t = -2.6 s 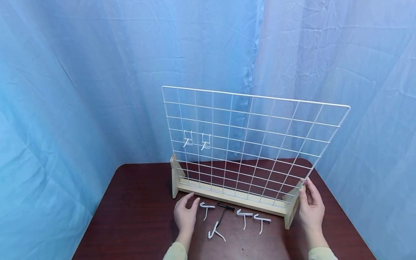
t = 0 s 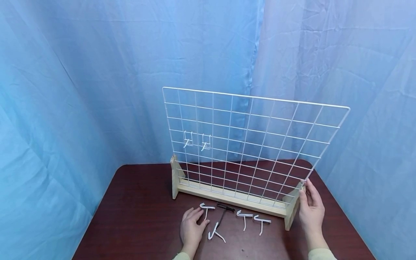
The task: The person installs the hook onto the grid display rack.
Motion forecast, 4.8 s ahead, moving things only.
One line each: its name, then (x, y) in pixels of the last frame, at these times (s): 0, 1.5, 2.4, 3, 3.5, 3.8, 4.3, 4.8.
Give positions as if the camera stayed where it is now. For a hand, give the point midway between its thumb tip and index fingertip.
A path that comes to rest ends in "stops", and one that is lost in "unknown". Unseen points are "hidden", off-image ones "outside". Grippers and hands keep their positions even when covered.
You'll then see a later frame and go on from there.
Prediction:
left hand: (209, 213) (208, 213) (207, 213) (205, 211) (204, 210) (203, 209) (203, 206) (204, 202)

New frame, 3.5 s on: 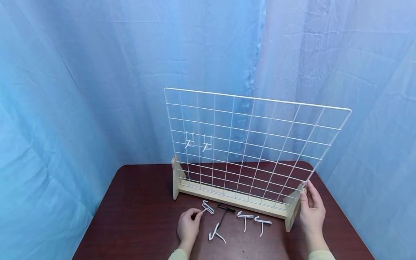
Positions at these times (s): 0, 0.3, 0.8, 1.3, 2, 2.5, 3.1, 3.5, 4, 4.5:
white wire hook: (207, 208) (207, 208) (206, 207) (205, 208) (204, 207) (206, 207) (209, 200) (212, 193) (214, 180) (218, 169)
left hand: (205, 211) (204, 209) (204, 207) (205, 202) (206, 200) (206, 200) (209, 194) (211, 189) (213, 178) (216, 168)

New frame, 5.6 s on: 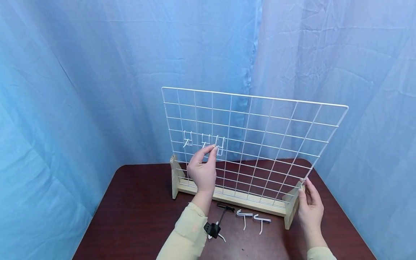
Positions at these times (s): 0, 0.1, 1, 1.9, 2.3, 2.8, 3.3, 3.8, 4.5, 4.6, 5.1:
left hand: (219, 146) (219, 145) (221, 145) (222, 153) (221, 165) (223, 183) (222, 195) (219, 206) (217, 221) (215, 223) (214, 228)

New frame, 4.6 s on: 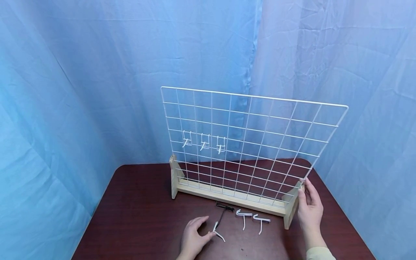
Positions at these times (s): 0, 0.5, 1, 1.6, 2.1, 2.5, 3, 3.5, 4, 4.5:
white wire hook: (215, 231) (215, 231) (213, 231) (208, 228) stops
left hand: (215, 223) (213, 228) (214, 229) (206, 221) (202, 215) (201, 219) (205, 225) (207, 228) stops

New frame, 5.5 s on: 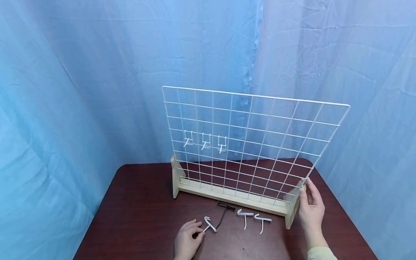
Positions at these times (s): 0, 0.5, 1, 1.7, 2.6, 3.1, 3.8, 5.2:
white wire hook: (209, 225) (210, 224) (209, 222) (205, 217) (207, 205) (212, 197) (221, 184) (233, 155)
left hand: (207, 230) (206, 226) (205, 222) (203, 215) (205, 203) (210, 196) (219, 184) (231, 156)

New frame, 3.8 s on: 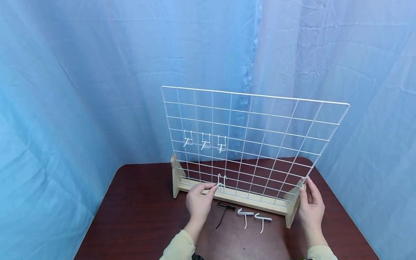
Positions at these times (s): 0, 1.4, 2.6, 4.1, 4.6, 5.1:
white wire hook: (221, 184) (233, 154) (235, 145) stops
left hand: (219, 184) (231, 156) (235, 144) (234, 155) (233, 166) (240, 184)

